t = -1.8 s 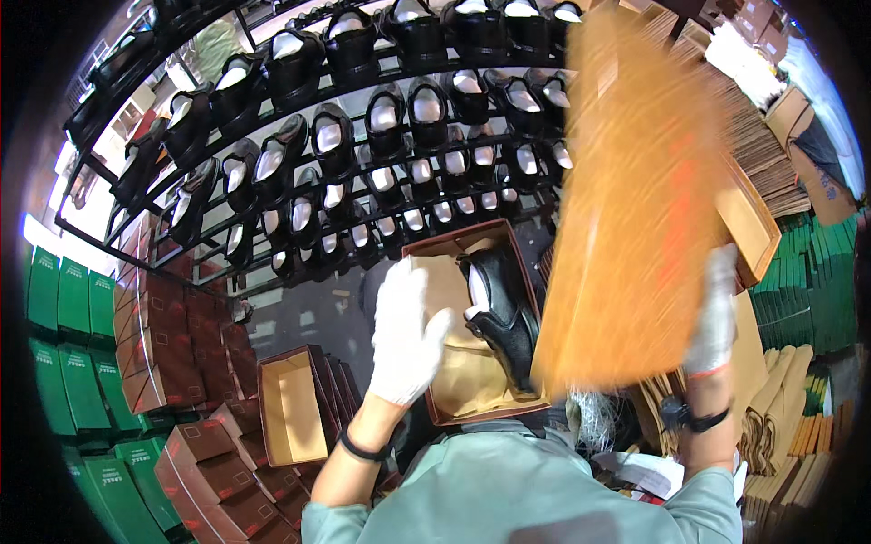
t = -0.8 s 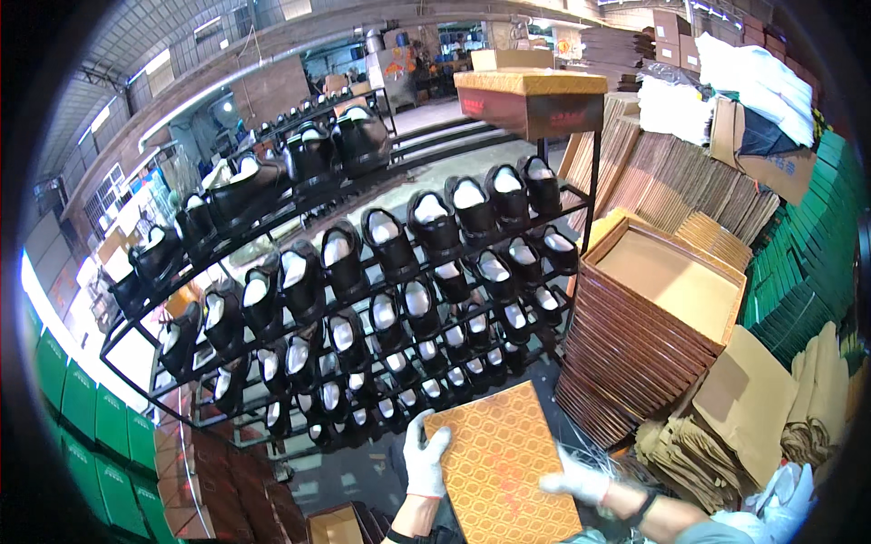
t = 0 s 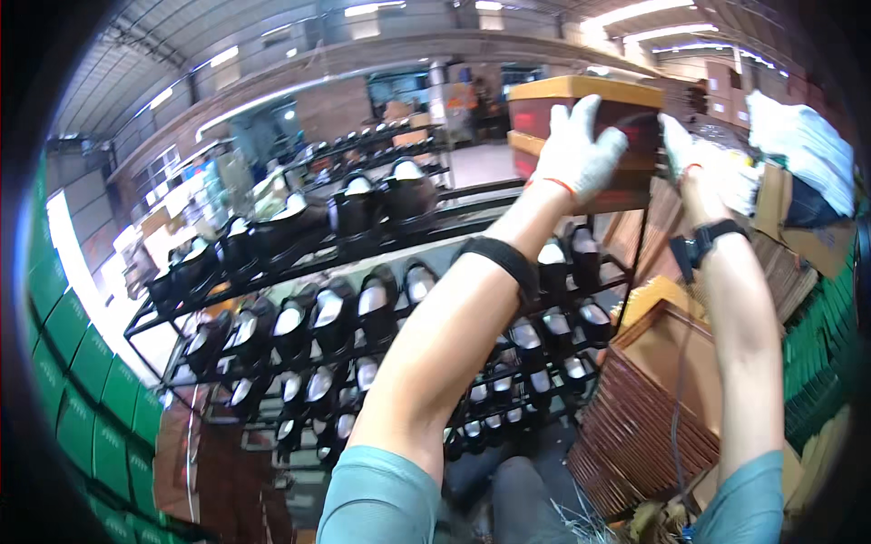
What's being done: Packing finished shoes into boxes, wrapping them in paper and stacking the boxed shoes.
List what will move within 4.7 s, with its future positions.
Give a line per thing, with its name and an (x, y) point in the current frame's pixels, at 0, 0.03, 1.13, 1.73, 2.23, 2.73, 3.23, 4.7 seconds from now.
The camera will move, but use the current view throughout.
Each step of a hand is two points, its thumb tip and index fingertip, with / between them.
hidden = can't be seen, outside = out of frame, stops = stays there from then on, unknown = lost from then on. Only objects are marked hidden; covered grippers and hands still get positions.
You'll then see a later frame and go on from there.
maroon shoe box: hidden hidden (422, 512) outside outside outside (475, 527) (458, 530)
tan wrapping paper: hidden hidden (737, 488) (491, 502) (438, 511) (430, 520) (469, 515) hidden
black leather shoe: (357, 207) (357, 207) (357, 207) (357, 207) (354, 225) (464, 535) hidden hidden
orange patterned box lid: (670, 360) (670, 360) (670, 360) (670, 360) (670, 360) (670, 360) (670, 360) (533, 521)
left hand: (610, 136)/(582, 95) (617, 151)/(588, 105) outside/(401, 540) (429, 510)/(437, 504) (389, 516)/(397, 511) (445, 526)/(444, 509) outside/(523, 535) outside
right hand: (656, 108)/(652, 121) (660, 113)/(658, 125) (726, 500)/(725, 503) (415, 315)/(419, 268) (329, 209)/(349, 199) outside (380, 213)/(422, 142) outside/(590, 520)

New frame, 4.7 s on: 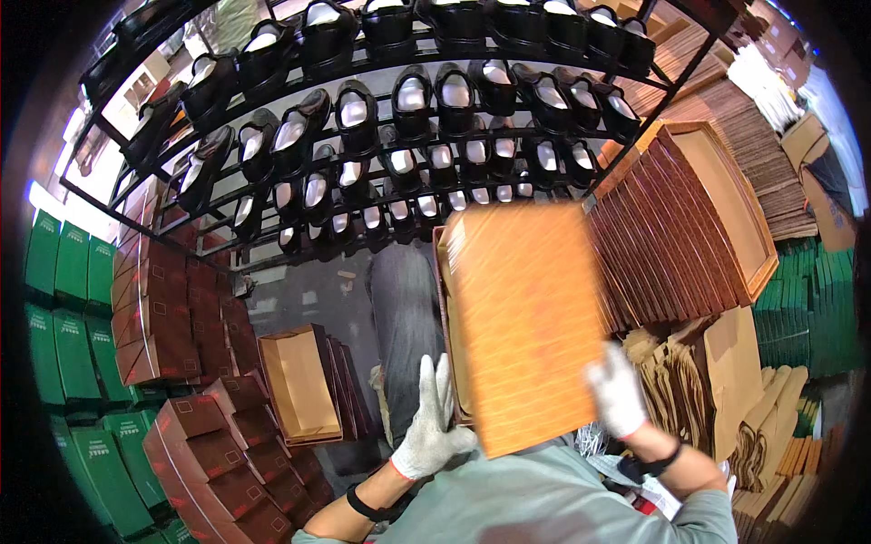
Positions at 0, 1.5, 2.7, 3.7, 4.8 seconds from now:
maroon shoe box: (452, 333) (427, 321) stops
orange patterned box lid: (528, 326) (425, 328) hidden hidden hidden
maroon shoe box: (299, 385) (287, 376) hidden (566, 201) (473, 303)
tan wrapping paper: (732, 367) (743, 349) (504, 301) (391, 336) (460, 297)
black leather shoe: hidden hidden outside (471, 316) hidden
left hand: (469, 421)/(424, 357) (313, 381)/(299, 374) (413, 304)/(407, 295) (304, 309)/(325, 297) (527, 442)/(528, 402)
right hand: (592, 378)/(612, 334) (700, 348)/(709, 344) unknown

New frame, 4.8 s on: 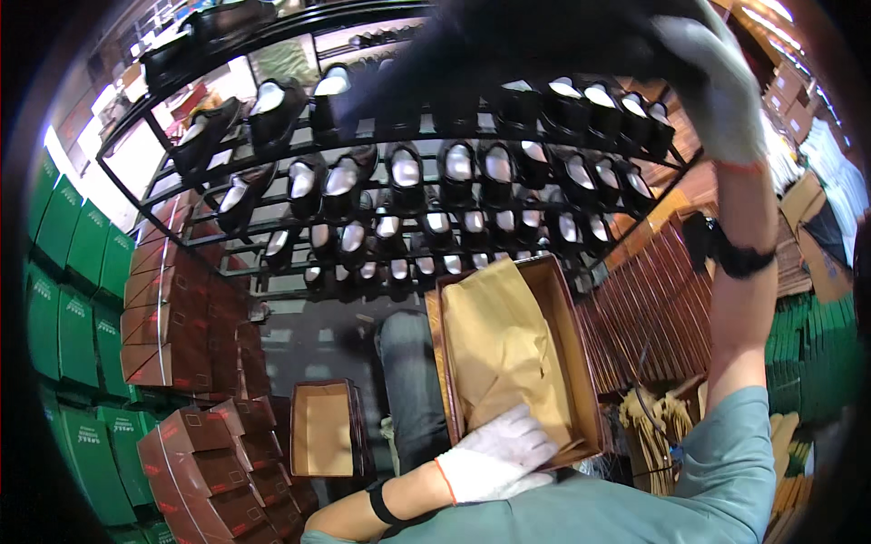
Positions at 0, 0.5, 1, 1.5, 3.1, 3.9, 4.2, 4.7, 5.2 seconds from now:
maroon shoe box: (435, 354) hidden hidden hidden (788, 51) hidden hidden hidden hidden
maroon shoe box: (517, 360) (535, 386) (517, 379) (565, 392) hidden hidden hidden hidden hidden
tan wrapping paper: (504, 354) (508, 431) (493, 403) hidden hidden hidden hidden hidden hidden
black leather shoe: (524, 54) (553, 370) (553, 370) hidden hidden hidden hidden hidden hidden
orange patterned box lid: (736, 282) (736, 282) (686, 302) (584, 399) hidden hidden hidden hidden hidden
maroon shoe box: (323, 428) (323, 428) (323, 428) (323, 428) hidden hidden (310, 409) (314, 429) (315, 397)
tan wrapping paper: (726, 420) (726, 420) (726, 420) (726, 420) (726, 420) (726, 420) (726, 406) (720, 408) (702, 432)
left hand: (547, 480)/(551, 447) (534, 357)/(531, 302) (442, 438)/(428, 385) (528, 304)/(512, 256) unknown
right hand: (673, 40)/outside (699, 289)/(714, 267) (743, 334)/(716, 308) (629, 338)/(621, 273) unknown

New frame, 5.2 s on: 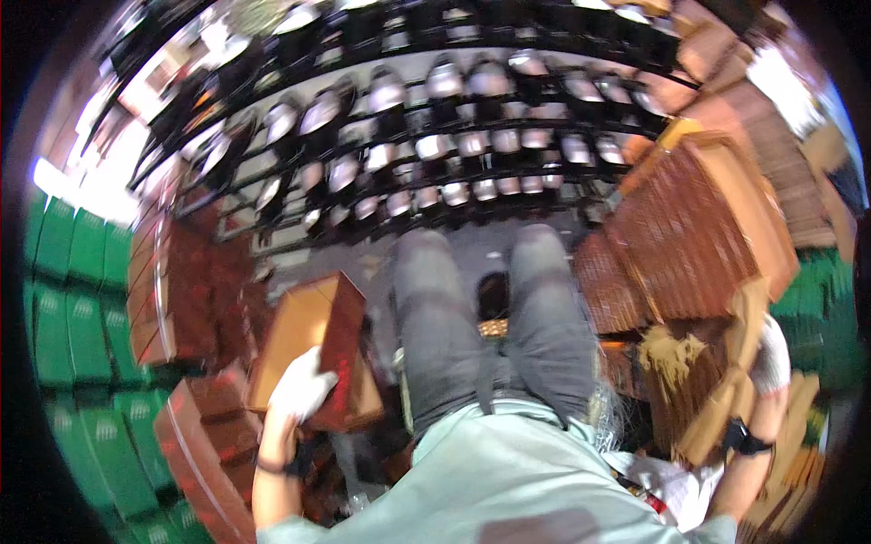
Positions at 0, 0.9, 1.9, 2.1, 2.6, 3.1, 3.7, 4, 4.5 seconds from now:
maroon shoe box: (308, 347) hidden hidden hidden (489, 296) (494, 291) (521, 305) (513, 301) (535, 310)
tan wrapping paper: (728, 367) (501, 268) (499, 284) (484, 291) (489, 283) (490, 281) (491, 284) (488, 341) hidden
black leather shoe: (149, 8) (149, 8) outside (360, 25) hidden hidden hidden hidden hidden
black leather shoe: hidden hidden hidden hidden hidden outside (555, 298) (555, 298) hidden
orange patterned box lid: (742, 204) (742, 204) (742, 204) (742, 204) (742, 204) (742, 204) (742, 204) (737, 192) (541, 308)
left hand: (331, 378)/(333, 356) (453, 301)/(429, 291) (442, 297)/(426, 295) (400, 286)/(410, 278) (544, 303)/(531, 293) (541, 380)/(542, 356) (535, 380)/(542, 348) (533, 283)/(529, 238) (502, 386)/(454, 317)
right hand: (757, 321)/(748, 308) (180, 33)/outside unknown

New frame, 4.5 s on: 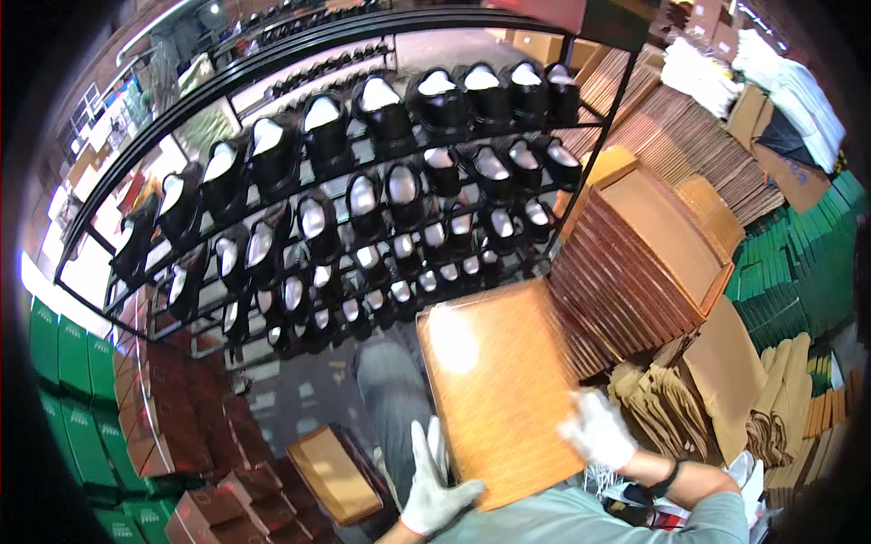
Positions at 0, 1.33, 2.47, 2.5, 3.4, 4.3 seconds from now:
maroon shoe box: (335, 473) hidden (335, 467) (334, 469) (369, 388) (466, 383)
tan wrapping paper: (724, 367) hidden (728, 350) (727, 348) (721, 386) (469, 378)

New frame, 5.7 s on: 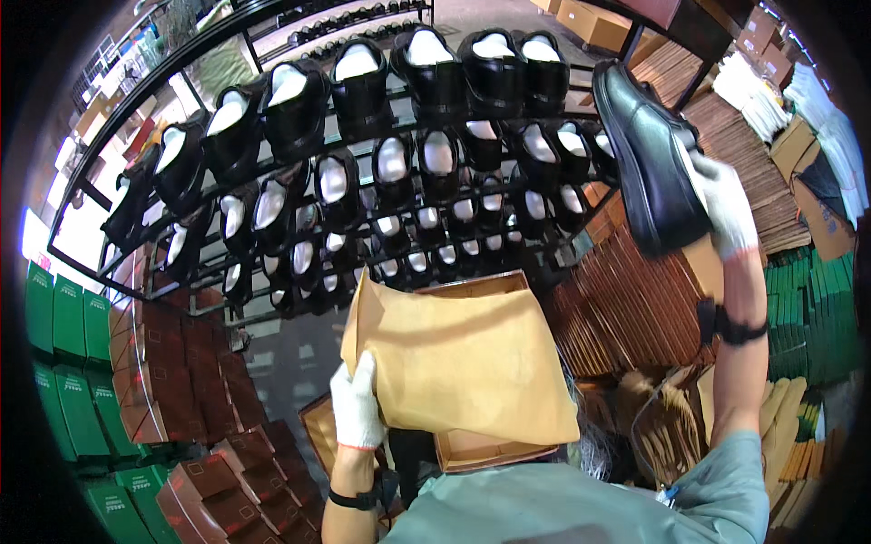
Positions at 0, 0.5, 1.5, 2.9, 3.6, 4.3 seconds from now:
maroon shoe box: (490, 374) (490, 374) (481, 385) (494, 380) (519, 404) (529, 403)
tan wrapping paper: (460, 360) (422, 371) (480, 379) (474, 389) hidden hidden
black leather shoe: (674, 136) (454, 405) hidden hidden hidden hidden
black leather shoe: (646, 160) (567, 345) (559, 376) (523, 363) hidden hidden
orange patterned box lid: (723, 266) (723, 266) (723, 266) (642, 306) (520, 408) (525, 394)
left hand: (367, 356)/(377, 345) (419, 380)/(429, 375) (523, 480)/(527, 449) (466, 415)/(429, 365) (491, 479)/(442, 415) (495, 332)/(476, 284)
right hand: (672, 164)/(663, 162) (591, 369)/(588, 331) (570, 379)/(559, 374) (708, 338)/(689, 319) (564, 420)/(588, 364) (589, 354)/(587, 285)

